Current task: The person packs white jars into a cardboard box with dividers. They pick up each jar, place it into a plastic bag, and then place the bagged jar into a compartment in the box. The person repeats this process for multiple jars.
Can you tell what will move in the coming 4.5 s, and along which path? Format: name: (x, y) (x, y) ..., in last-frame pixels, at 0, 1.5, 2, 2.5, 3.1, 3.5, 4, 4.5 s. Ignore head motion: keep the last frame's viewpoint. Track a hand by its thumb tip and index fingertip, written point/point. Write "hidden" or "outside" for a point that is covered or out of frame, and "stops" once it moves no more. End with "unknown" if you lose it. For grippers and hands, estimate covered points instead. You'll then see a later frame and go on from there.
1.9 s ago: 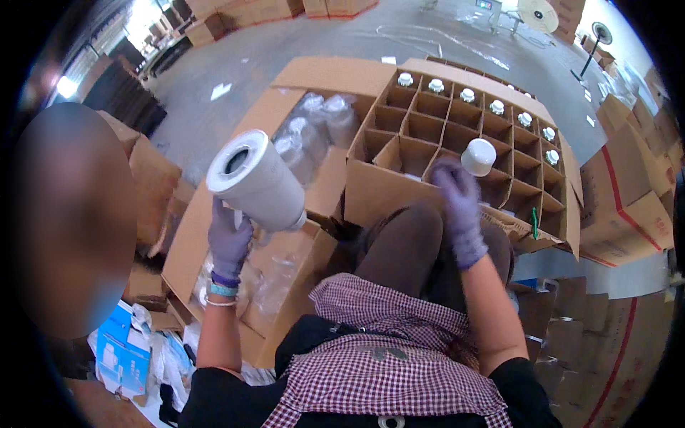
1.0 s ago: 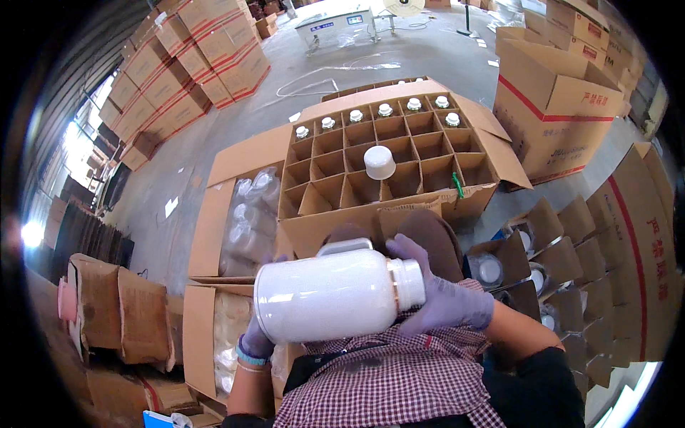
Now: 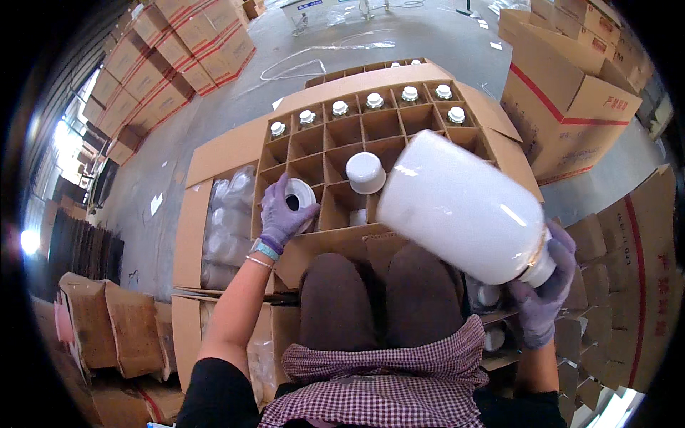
white thermos jug shell with handle: (466, 209) (543, 227) (535, 216) (364, 335) (308, 363) (297, 378) (293, 388) (284, 399)
round white base cap with black center: (296, 199) hidden hidden (320, 222) stops
silver glass liner with white stopper: (456, 116) (458, 121) (418, 130) (303, 354) (324, 367) (348, 380) (336, 385) (310, 397)
left hand: (314, 210)/(284, 176) (462, 128)/(454, 114) (378, 162)/(342, 68) (302, 380)/(287, 321) (305, 361)/(277, 318) (293, 359)/(283, 308) (300, 364)/(296, 312) (295, 356)/(298, 308)
right hand: (504, 286)/(544, 247) (577, 285)/(588, 264) (596, 250)/(593, 224) (443, 270)/(433, 251) (401, 354)/(401, 297) (319, 425)/(334, 356) outside/(312, 382) outside/(265, 406)

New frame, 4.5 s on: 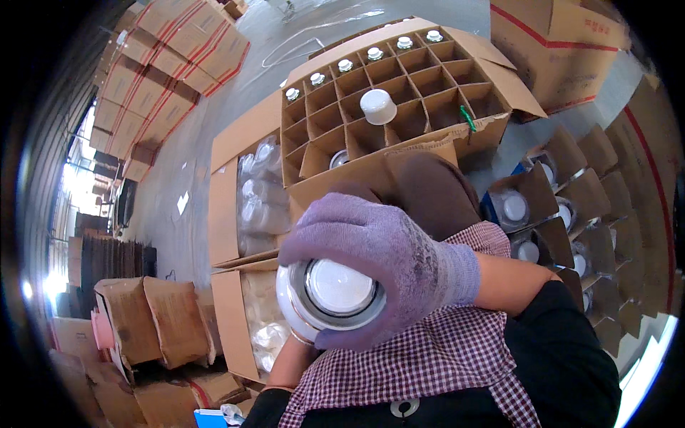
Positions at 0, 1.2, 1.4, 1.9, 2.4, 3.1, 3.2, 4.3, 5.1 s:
white thermos jug shell with handle: (316, 294) (268, 227) (288, 223) (376, 242) (368, 210) (383, 243) (383, 243) (384, 232) (385, 230)
round white base cap with black center: (339, 160) (339, 160) (339, 160) (339, 160) (336, 154) (330, 175) (327, 190) (362, 190) (362, 183)
white cup-shaped lid: (378, 107) (329, 197) (381, 201) hidden hidden hidden hidden hidden hidden
silver glass liner with white stopper: (340, 284) hidden hidden (378, 224) (376, 212) hidden hidden hidden hidden
left hand: (326, 265)/(326, 230) (255, 271)/(259, 262) (265, 272)/(261, 269) (334, 171)/(343, 176) (339, 154)/(331, 156) (332, 201)/(304, 157) (352, 219)/(331, 166) (362, 227)/(360, 197) (384, 212)/(374, 179)
right hand: (328, 341)/(287, 261) (353, 211)/(328, 172) (377, 174)/(366, 190) (398, 239)/(382, 209) (403, 217)/(386, 186) (349, 196)/(339, 139) (344, 207)/(327, 158) (393, 201)/(376, 182) (383, 160)/(368, 174)

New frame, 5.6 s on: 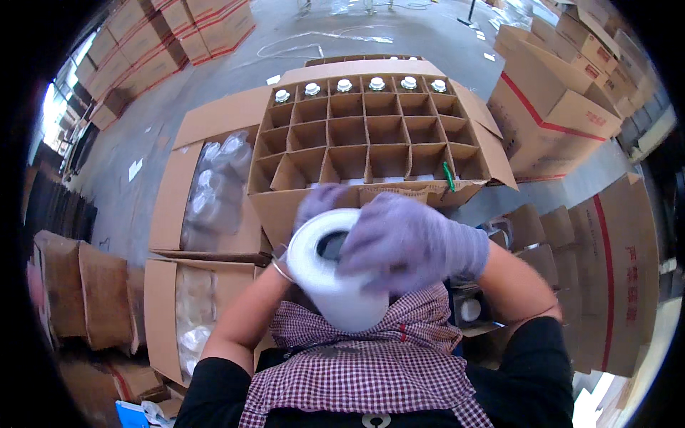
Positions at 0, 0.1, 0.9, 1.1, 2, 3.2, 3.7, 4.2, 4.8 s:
white thermos jug shell with handle: (348, 294) (346, 357) (365, 317) (379, 298) (376, 290) (407, 278) (383, 265) (340, 241) (355, 246)
round white base cap with black center: (334, 247) (334, 325) (398, 301) (421, 263) (382, 260) (411, 234) (399, 232) (335, 200) (352, 196)
clear plastic bag: (211, 210) (211, 210) (211, 210) (211, 210) (211, 210) (211, 210) (195, 225) (197, 149) (323, 86)
left hand: (347, 235)/(347, 205) (372, 283)/(378, 252) (349, 326)/(350, 278) (358, 317)/(356, 268) (367, 304)/(348, 272) (381, 319)/(381, 281) (209, 231)/(200, 216) (110, 152)/(148, 118) (294, 132)/(258, 100)
right hand: (375, 293)/(349, 272) (365, 363)/(321, 353) (383, 328)/(355, 252) (396, 278)/(387, 231) (354, 270)/(351, 238) (372, 237)/(362, 214) (402, 189)/(388, 178) (339, 198)/(318, 148) (341, 89)/(340, 79)

